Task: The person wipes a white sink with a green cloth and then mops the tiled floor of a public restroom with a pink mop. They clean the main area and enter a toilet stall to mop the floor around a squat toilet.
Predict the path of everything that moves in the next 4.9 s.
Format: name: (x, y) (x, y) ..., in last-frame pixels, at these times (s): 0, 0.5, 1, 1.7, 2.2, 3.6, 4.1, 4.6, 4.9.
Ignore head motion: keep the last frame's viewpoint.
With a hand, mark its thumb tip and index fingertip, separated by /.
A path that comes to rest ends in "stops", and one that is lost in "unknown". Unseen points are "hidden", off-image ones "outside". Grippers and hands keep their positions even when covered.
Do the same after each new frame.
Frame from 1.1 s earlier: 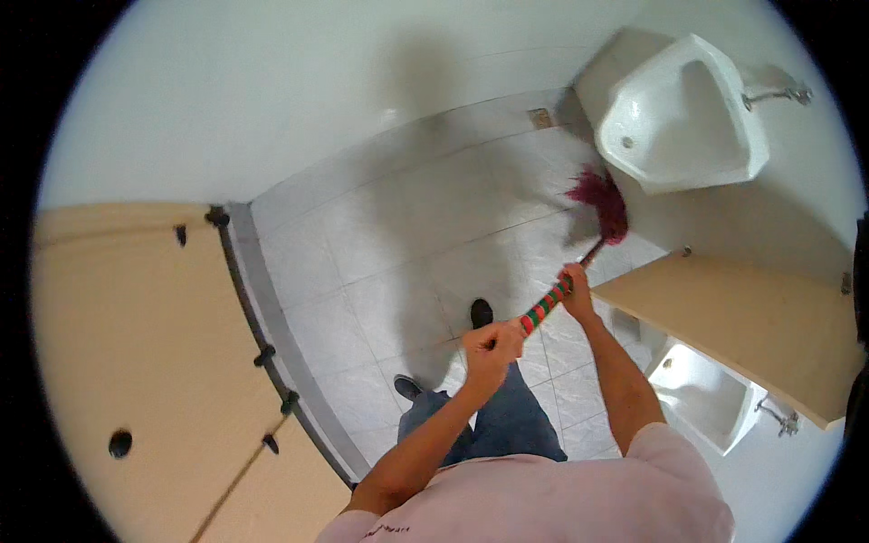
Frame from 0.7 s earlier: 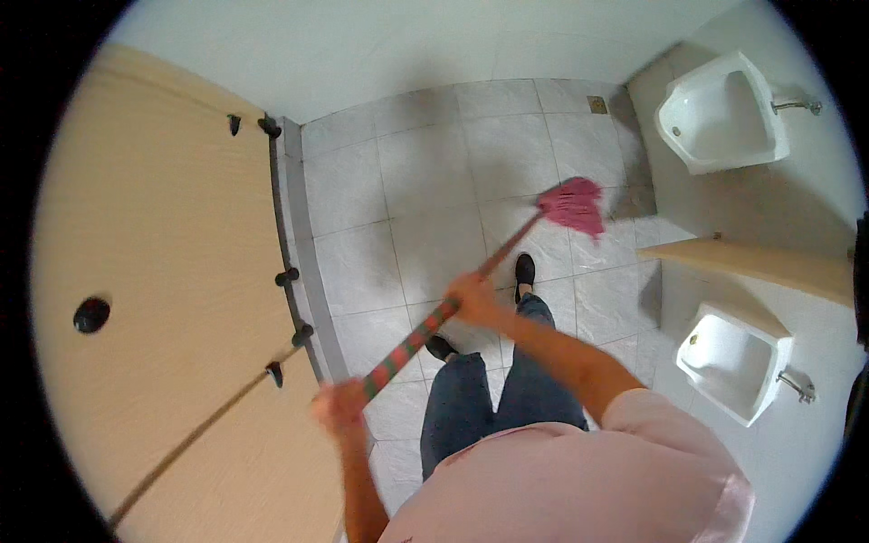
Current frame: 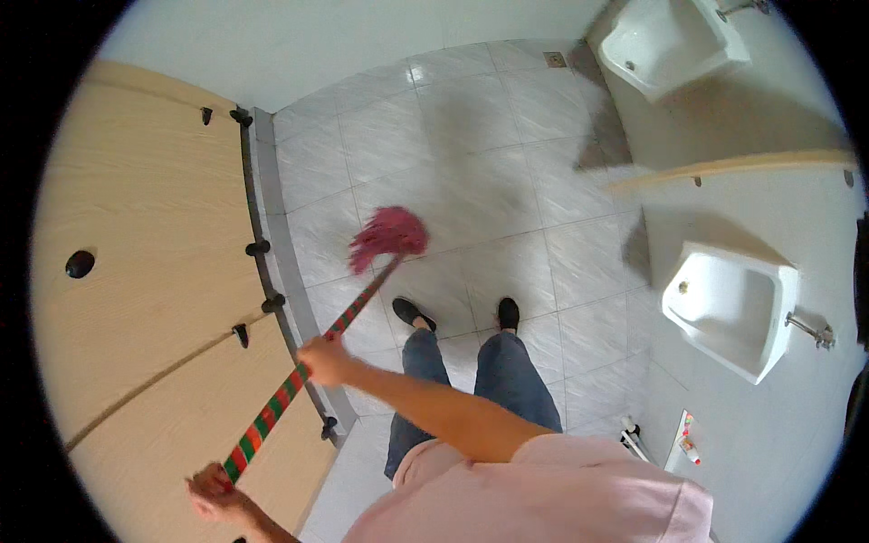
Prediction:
pink mop with striped handle: (339, 326) (611, 323) (371, 426) (500, 469) (593, 448) (304, 480) (294, 431) (302, 354) (237, 317)
light wooden stall door: (133, 181) (133, 181) (133, 181) (133, 181) (133, 181) (133, 181) (68, 165) outside outside
left hand: (187, 482)/(212, 490) (554, 369)/(553, 381) outside outside (538, 496)/(534, 504) (333, 493)/(342, 495) (322, 452)/(327, 448) (332, 358)/(342, 368) (252, 320)/(257, 324)
right hand: (310, 375)/(311, 364) (590, 327)/(592, 318) (350, 456)/(349, 450) (460, 470)/(463, 465) (572, 435)/(574, 430) (141, 282)/(143, 270) (98, 243)/(94, 242) (227, 49)/(235, 41) outside

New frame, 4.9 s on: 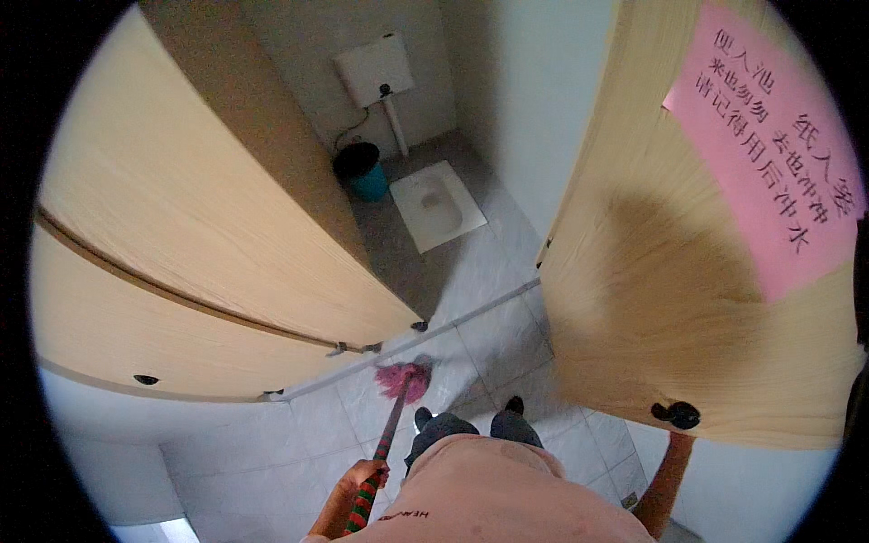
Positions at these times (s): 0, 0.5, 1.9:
pink mop with striped handle: (386, 440) (445, 373) (423, 211)
left hand: (391, 467)/(389, 472) (445, 426)/(445, 431) (428, 221)/(430, 221)
right hand: (674, 405)/(681, 406) (660, 413)/(662, 411) (382, 66)/(377, 57)

